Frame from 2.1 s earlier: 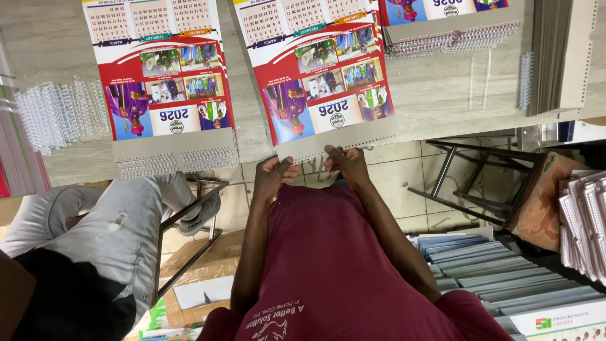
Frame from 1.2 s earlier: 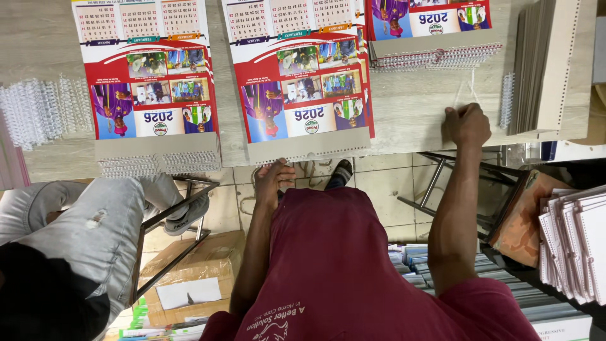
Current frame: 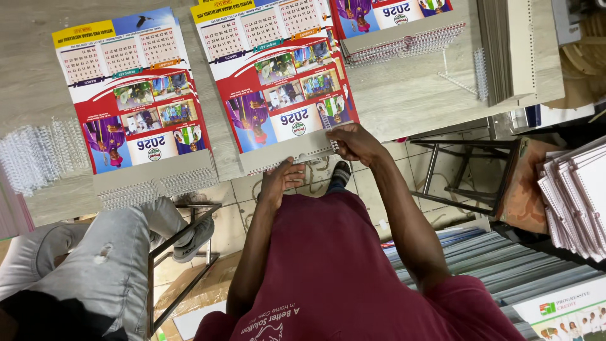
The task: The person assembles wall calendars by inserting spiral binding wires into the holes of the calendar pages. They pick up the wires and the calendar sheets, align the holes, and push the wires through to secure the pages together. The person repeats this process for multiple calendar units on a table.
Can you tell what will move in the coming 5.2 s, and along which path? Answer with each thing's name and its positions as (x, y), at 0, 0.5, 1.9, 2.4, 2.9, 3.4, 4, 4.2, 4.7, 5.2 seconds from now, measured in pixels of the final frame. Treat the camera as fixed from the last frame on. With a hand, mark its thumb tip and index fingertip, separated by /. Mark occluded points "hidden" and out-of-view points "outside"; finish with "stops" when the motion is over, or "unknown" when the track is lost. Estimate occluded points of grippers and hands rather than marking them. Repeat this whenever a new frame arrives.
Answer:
red 2026 wall calendar: (276, 74) (277, 73) (273, 75) (269, 71) (275, 76) (279, 77) outside outside outside outside
grey punched cardboard strip: (299, 150) (299, 148) (294, 149) (289, 150) (296, 152) (304, 149) (431, 22) (423, 20) (415, 29) (406, 29)
white spiral binding wire: (273, 167) (273, 166) (269, 166) (261, 167) (270, 169) (279, 169) (392, 46) (387, 46) (383, 48) (378, 48)
white spiral binding wire: (329, 130) (329, 143) (324, 154) (319, 153) (324, 154) (335, 150) (473, 24) (464, 21) (451, 29) (439, 32)
left hand: (291, 159)/(298, 160) (296, 155)/(301, 155) (310, 154)/(312, 159) (306, 155)/(306, 159) (289, 158)/(291, 164) (268, 166)/(269, 175) (374, 40)/(370, 40) (370, 41)/(366, 41) (371, 51)/(370, 51) (332, 109)/(335, 103)
right hand: (327, 134)/(335, 142) (324, 146)/(330, 153) (322, 144)/(330, 161) (342, 133)/(340, 144) (344, 133)/(333, 158) (321, 146)/(321, 166) (449, 22)/(452, 36) (441, 20)/(443, 36) (434, 20)/(431, 42) (361, 125)/(363, 144)

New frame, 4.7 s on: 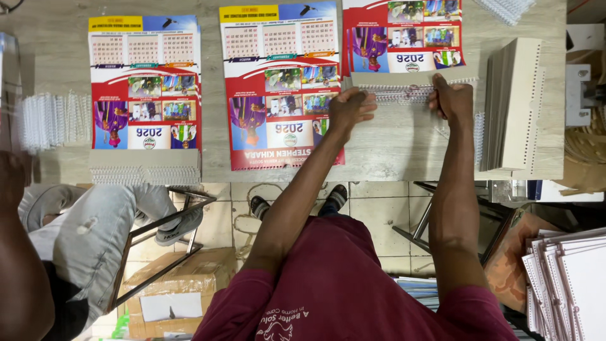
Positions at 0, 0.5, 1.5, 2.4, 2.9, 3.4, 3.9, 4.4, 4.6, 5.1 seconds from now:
red 2026 wall calendar: (403, 21) (383, 54) stops
red 2026 wall calendar: (282, 87) (281, 86) (277, 86) (274, 87) (286, 81) (282, 82) (281, 93) (275, 114) (275, 113) (286, 104)
grey punched cardboard strip: hidden hidden hidden hidden hidden hidden hidden (521, 95) (520, 93) (339, 154)
left hand: (364, 92)/(365, 92) (318, 137)/(322, 133) (327, 125)/(321, 115) (319, 122)/(317, 124) (262, 113)/(248, 103) (258, 112)/(246, 104) (233, 162)/(241, 163) (235, 185)/(242, 185) (235, 184)/(242, 186) (248, 179)/(254, 180)
right hand: (435, 75)/(429, 95) (341, 159)/(340, 177) (317, 167)/(328, 172) (322, 182)/(327, 137) (295, 193)/(292, 163) (246, 199)/(256, 161) (271, 206)/(266, 195) (510, 126)/(515, 149) (500, 125)/(516, 149) (381, 170)/(362, 141)

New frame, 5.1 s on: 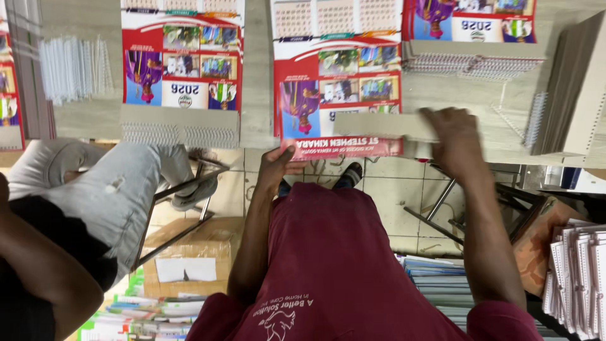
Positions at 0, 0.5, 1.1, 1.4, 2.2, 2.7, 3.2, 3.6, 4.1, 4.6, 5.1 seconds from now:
grey punched cardboard strip: (393, 126) (332, 148) (333, 149) (335, 148) (342, 149) (339, 147) (337, 145) (338, 143) (340, 142) (339, 141) (331, 142)
white spiral binding wire: (508, 123) (508, 123) (508, 123) (508, 123) (375, 149) (311, 160) (305, 161) (305, 161) (310, 156) (309, 154) (301, 153)
left hand: (295, 147)/(299, 148) (273, 147)/(283, 151) (279, 150)/(288, 153) (280, 148)/(289, 152) (285, 150)/(293, 156) (282, 150)/(292, 157) (283, 149)/(293, 153) (294, 159)/(295, 151) (295, 156)/(298, 157) (294, 152)/(294, 154) (309, 149)/(314, 154)
right hand: (438, 146)/(422, 113) (343, 167)/(343, 135) (348, 166)/(345, 135) (350, 167)/(348, 133) (368, 148)/(367, 149) (293, 161)/(293, 160) (293, 162)/(290, 160) (294, 161)/(311, 165) (310, 151)/(310, 163) (330, 144)/(332, 164) (493, 116)/(488, 110)

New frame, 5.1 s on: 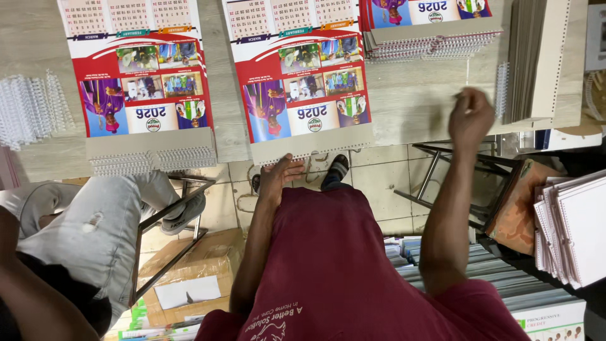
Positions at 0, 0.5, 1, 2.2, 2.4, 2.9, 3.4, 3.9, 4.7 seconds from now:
white spiral binding wire: hidden (463, 84) (441, 90) (459, 129) (436, 124) (335, 181) (356, 157) (340, 161) (340, 159)
small bunch of white binding wires: (502, 90) (458, 82) (413, 90) stops
left hand: (291, 154)/(297, 157) (294, 153)/(300, 161) (292, 156)/(297, 163) (293, 159)/(296, 159) (302, 156)/(308, 160) (319, 174)/(327, 196) (316, 171)/(319, 170) (315, 156)/(321, 161) (322, 158)/(322, 161)
right hand: (465, 94)/(459, 89) (451, 93)/(466, 94) (434, 89)/(441, 85) (451, 126)/(461, 135) (456, 112)/(445, 117) (343, 179)/(332, 184) (339, 158)/(335, 157) (327, 156)/(326, 157) (328, 159)/(330, 170)

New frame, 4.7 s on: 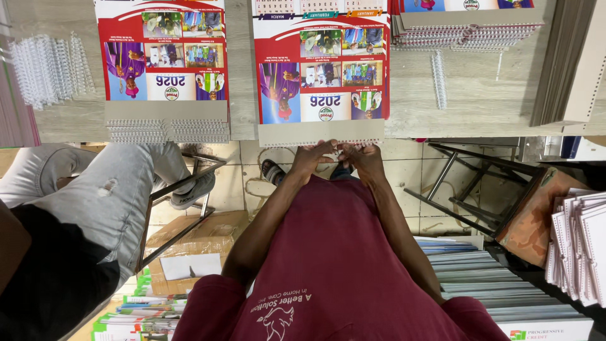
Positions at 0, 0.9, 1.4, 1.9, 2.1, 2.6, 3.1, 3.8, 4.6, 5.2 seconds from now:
red 2026 wall calendar: (321, 51) (320, 54) (319, 52) (321, 49) (321, 50) (321, 48) (324, 47) (366, 20) outside outside
grey punched cardboard strip: (321, 133) (321, 135) (320, 135) (321, 131) (321, 132) (320, 131) (317, 127) (358, 120) (484, 45) (488, 52)
white spiral binding wire: (290, 144) (289, 146) (289, 147) (290, 144) (290, 144) (288, 142) (285, 138) (319, 131) (446, 53) (449, 61)
white spiral binding wire: (355, 145) (352, 150) (349, 152) (355, 141) (356, 141) (352, 140) (348, 137) (395, 134) (518, 60) (524, 67)
left hand: (337, 142)/(336, 146) (327, 137)/(331, 151) (329, 137)/(332, 150) (333, 140)/(331, 146) (331, 142)/(329, 144) (331, 141)/(327, 143) (332, 141)/(329, 143) (326, 125)/(324, 143) (438, 37)/(426, 61) (430, 51)/(422, 65)
right hand: (343, 144)/(343, 156) (343, 149)/(341, 144) (343, 148)/(341, 143) (356, 148)/(349, 143) (344, 142)/(344, 146) (356, 135)/(361, 147) (371, 126)/(368, 139) (388, 116)/(374, 143) (519, 47)/(514, 69) (522, 51)/(511, 70)

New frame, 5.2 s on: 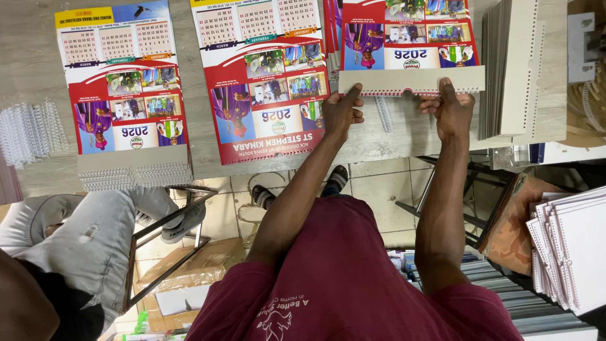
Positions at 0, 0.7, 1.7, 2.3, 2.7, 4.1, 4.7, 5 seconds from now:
red 2026 wall calendar: (409, 25) (409, 29) (268, 104) (268, 103) (272, 104) (263, 101) (273, 96) (268, 96)
grey punched cardboard strip: (412, 81) (409, 87) (288, 177) (287, 172) (296, 173) (282, 169) (293, 165) (291, 164)
white spiral binding wire: (377, 93) (376, 98) (262, 194) (266, 190) (273, 191) (258, 189) (266, 185) (267, 183)
white spiral binding wire: (447, 92) (443, 99) (322, 180) (317, 174) (324, 172) (311, 170) (324, 168) (322, 166)
left hand: (360, 85)/(356, 97) (368, 90)/(363, 100) (256, 195)/(253, 198) (255, 188)/(255, 190) (248, 190)/(254, 181) (239, 190)/(242, 171) (250, 186)/(251, 179) (249, 185)/(251, 180)
right hand: (445, 77)/(441, 94) (445, 85)/(438, 104) (309, 170)/(306, 195) (268, 190)/(264, 199) (275, 189)/(270, 197) (254, 189)/(261, 202) (266, 181)/(267, 192) (284, 172)/(282, 182)

